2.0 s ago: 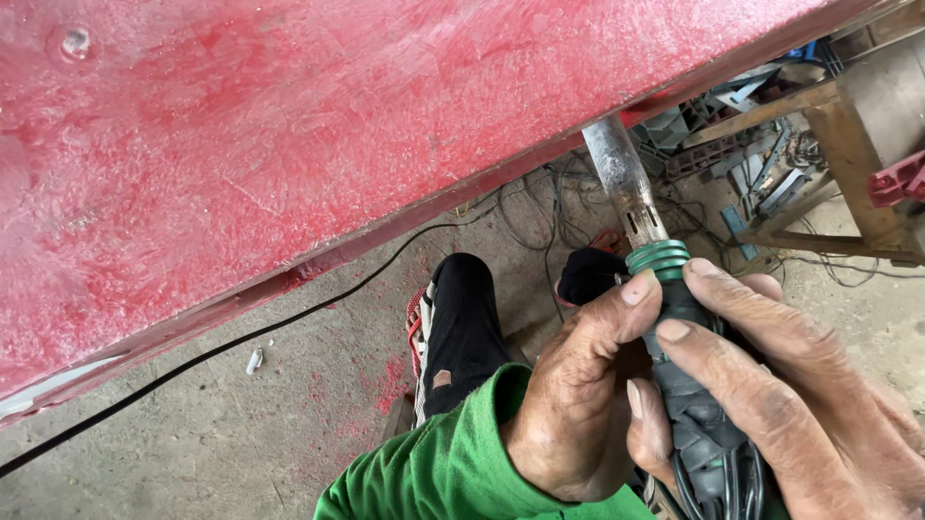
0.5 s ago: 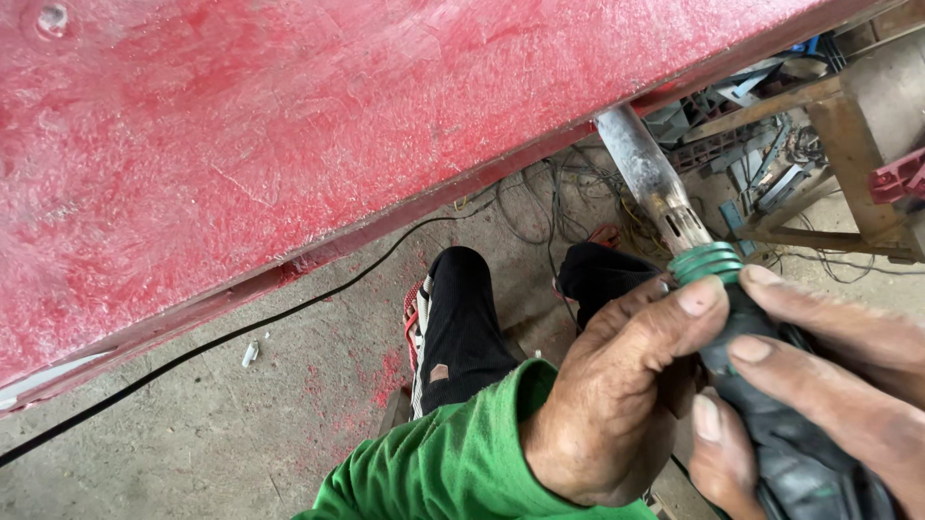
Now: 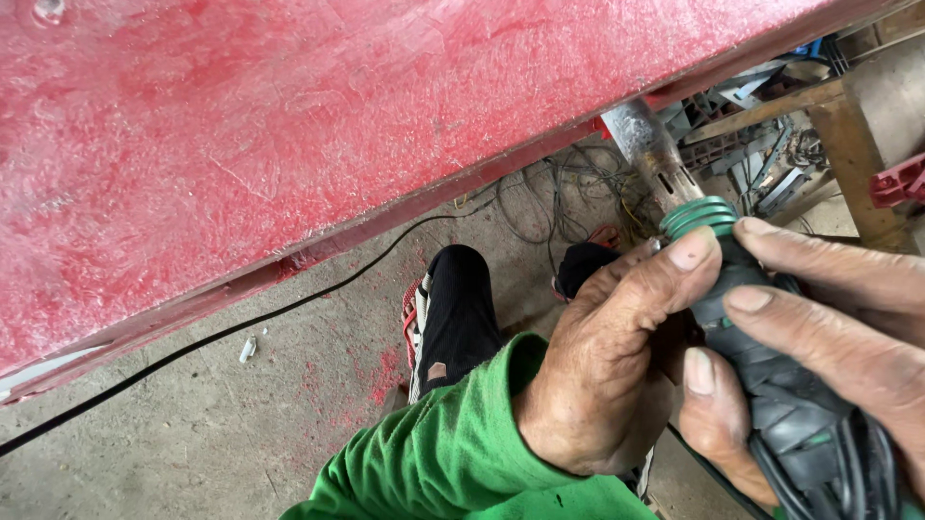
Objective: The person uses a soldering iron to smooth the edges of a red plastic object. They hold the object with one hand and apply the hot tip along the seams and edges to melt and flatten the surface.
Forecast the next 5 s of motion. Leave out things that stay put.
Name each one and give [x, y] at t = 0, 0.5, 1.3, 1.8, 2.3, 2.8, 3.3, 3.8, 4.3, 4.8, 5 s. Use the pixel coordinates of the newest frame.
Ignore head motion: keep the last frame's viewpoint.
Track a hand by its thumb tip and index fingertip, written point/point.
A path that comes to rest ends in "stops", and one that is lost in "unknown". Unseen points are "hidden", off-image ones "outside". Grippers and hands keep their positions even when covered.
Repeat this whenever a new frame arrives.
soldering iron with green taped handle: [698, 220] [699, 186] [717, 206] [673, 160] [698, 206] [716, 320] [713, 299] [724, 274] [714, 270] [696, 322] [684, 334]
left hand: [682, 247]/[743, 242] [689, 216]/[716, 243] [698, 251]/[743, 262] [649, 229]/[680, 167] [675, 243]/[733, 262] [709, 351]/[751, 336] [703, 326]/[748, 316] [720, 303]/[757, 302] [708, 297]/[750, 290] [694, 345]/[738, 337] [681, 358]/[728, 345]
right hand: [708, 355]/[772, 307] [732, 326]/[782, 267] [739, 355]/[791, 295] [686, 294]/[736, 219] [711, 354]/[760, 289] [714, 420]/[754, 393] [707, 401]/[754, 374] [733, 389]/[797, 347] [712, 386]/[764, 348] [681, 417]/[715, 390] [665, 419]/[698, 406]

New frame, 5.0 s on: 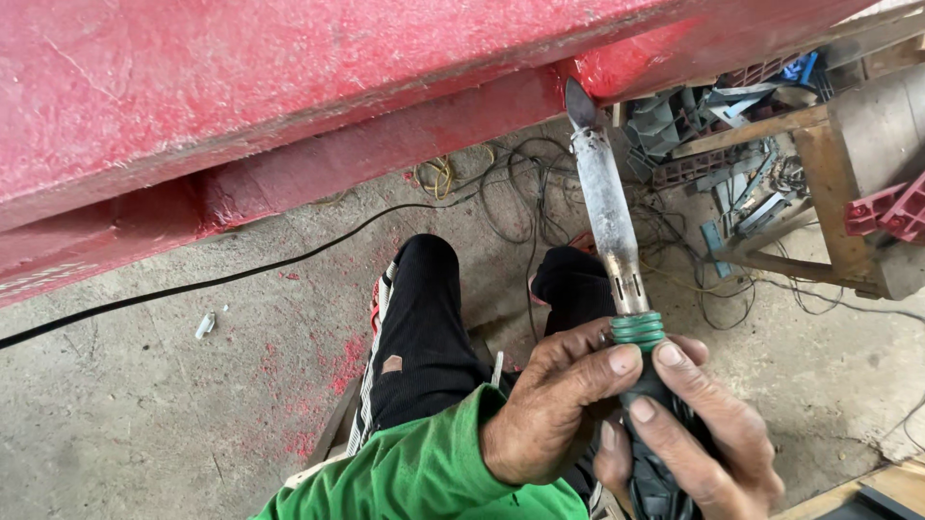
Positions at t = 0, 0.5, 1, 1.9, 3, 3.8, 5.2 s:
soldering iron with green taped handle: [636, 329] [631, 331] [611, 340] [615, 305] [611, 308] [631, 290] [611, 308]
left hand: [628, 352]/[680, 344] [632, 351]/[670, 334] [627, 363]/[641, 330] [488, 129]/[460, 88] [486, 134]/[457, 90] [489, 131]/[457, 92] [482, 136]/[457, 91]
right hand: [609, 419]/[642, 406] [591, 412]/[630, 402] [634, 396]/[655, 369] [613, 336]/[636, 284] [607, 333]/[633, 283] [624, 309]/[653, 266] [604, 341]/[634, 284]

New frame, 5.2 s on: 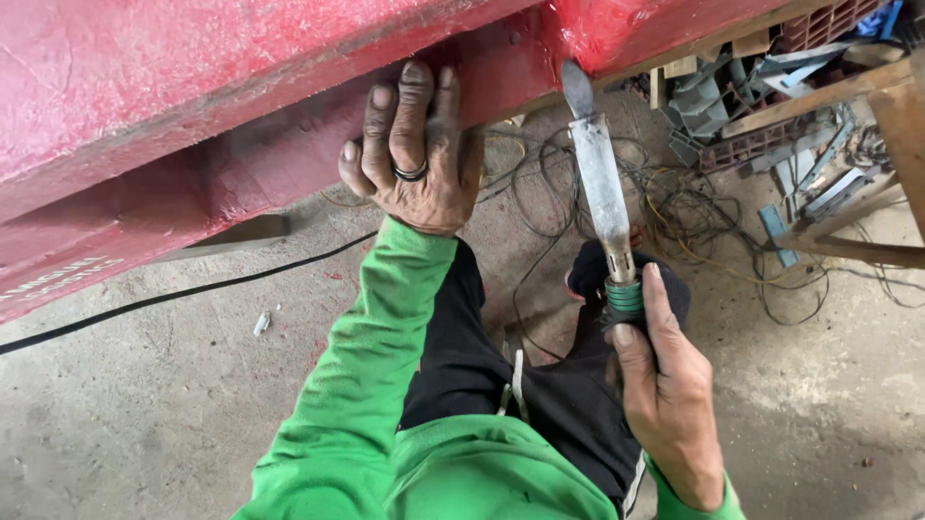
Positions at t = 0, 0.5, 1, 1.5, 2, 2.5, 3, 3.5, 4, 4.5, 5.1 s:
soldering iron with green taped handle: [624, 296] [581, 265] [578, 252] [578, 253] [575, 325] [569, 323] [572, 322] [572, 310] [585, 320] [605, 268] [605, 266]
left hand: [475, 122]/[442, 77] [465, 123]/[381, 79] stops
right hand: [618, 332]/[649, 270] [579, 284]/[600, 237] [571, 266]/[597, 224] [573, 269]/[592, 226] [600, 347]/[556, 298] [592, 347]/[549, 295] [594, 344]/[550, 294] [591, 335]/[540, 287] [597, 336]/[580, 290] [603, 283]/[623, 241] [601, 283]/[627, 239]

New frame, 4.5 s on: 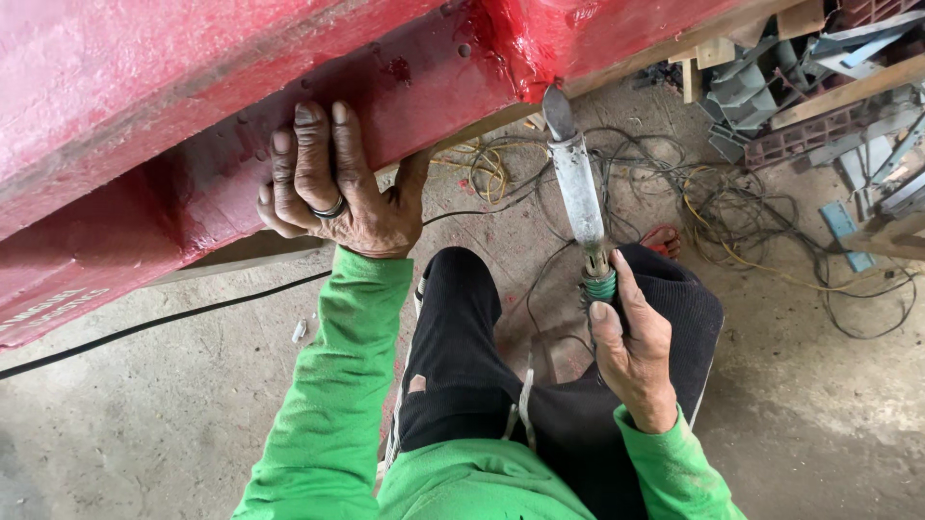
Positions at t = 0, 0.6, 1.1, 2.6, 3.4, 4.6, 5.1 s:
soldering iron with green taped handle: [598, 286] [597, 284] [590, 300] [587, 296] [590, 325] [625, 231] [657, 356]
left hand: [434, 147]/[337, 110] [433, 148]/[335, 110] [431, 149]/[335, 110] [432, 151]/[335, 110] [422, 144]/[342, 109] [413, 139]/[365, 112] [392, 157]/[340, 112]
right hand: [597, 302]/[618, 256] [594, 302]/[619, 255] [590, 318]/[610, 271] [584, 312]/[612, 266] [597, 367]/[619, 295] [666, 307]/[665, 220] [660, 427]/[687, 345]

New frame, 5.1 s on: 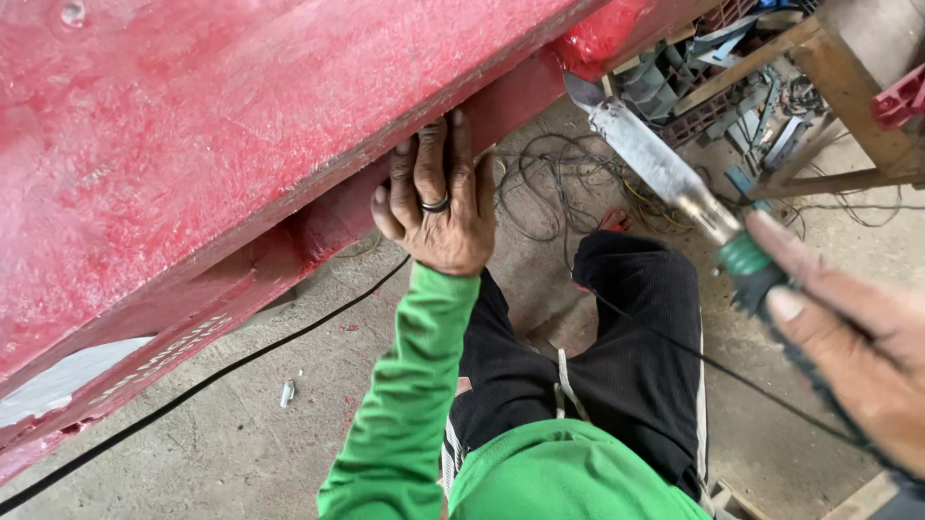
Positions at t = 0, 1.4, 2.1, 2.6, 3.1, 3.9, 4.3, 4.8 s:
soldering iron with green taped handle: [743, 253] [697, 197] [678, 261] [653, 252] [641, 224] [619, 228] [620, 228] [642, 235]
left hand: [492, 147]/[454, 113] [460, 107]/[448, 84] [465, 80]/[441, 74] [595, 244]/[592, 229] [645, 241]/[642, 219] [634, 236]/[624, 215] [634, 235]/[626, 214] [652, 243]/[651, 220]
right hand: [766, 301]/[762, 238] [729, 242]/[717, 186] [695, 306]/[694, 235] [658, 285]/[673, 230] [648, 248]/[663, 201] [627, 255]/[632, 214] [627, 250]/[633, 211] [653, 259]/[662, 213]

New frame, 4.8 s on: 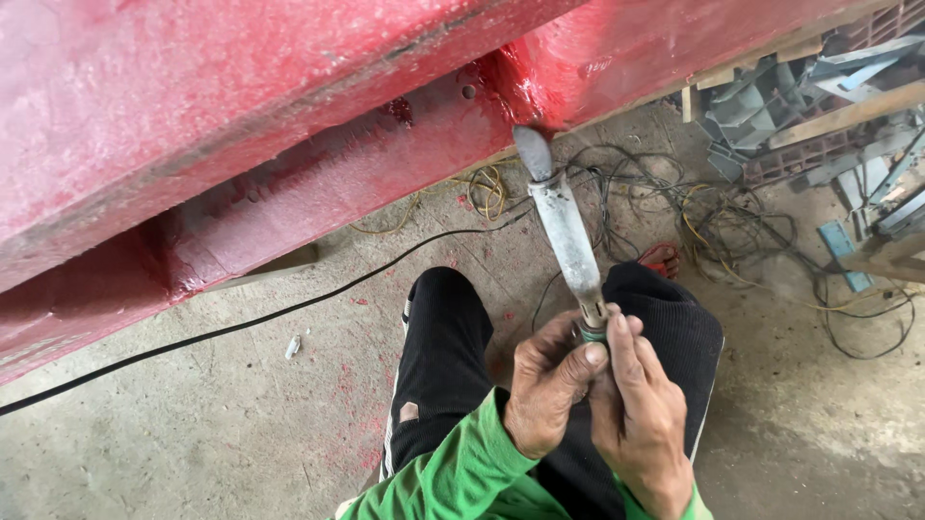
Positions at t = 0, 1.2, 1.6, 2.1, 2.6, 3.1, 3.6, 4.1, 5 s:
soldering iron with green taped handle: [594, 331] [585, 380] [563, 373] [489, 346] [442, 264] [492, 149] [557, 159] [612, 216] [560, 287]
left hand: [597, 348]/[613, 314] [577, 406]/[591, 397] [546, 387]/[558, 391] [462, 334]/[526, 382] [410, 264]/[492, 316] [413, 204]/[532, 253] [460, 259]/[534, 346] [499, 314]/[559, 395] [473, 347]/[534, 415]
right hand: [604, 361]/[620, 313] [600, 476]/[618, 384] outside/[601, 408] outside/[486, 483] [469, 444]/[465, 367] [576, 336]/[644, 232] [664, 377]/[760, 248] [721, 454]/[801, 273] [662, 492]/[739, 450]

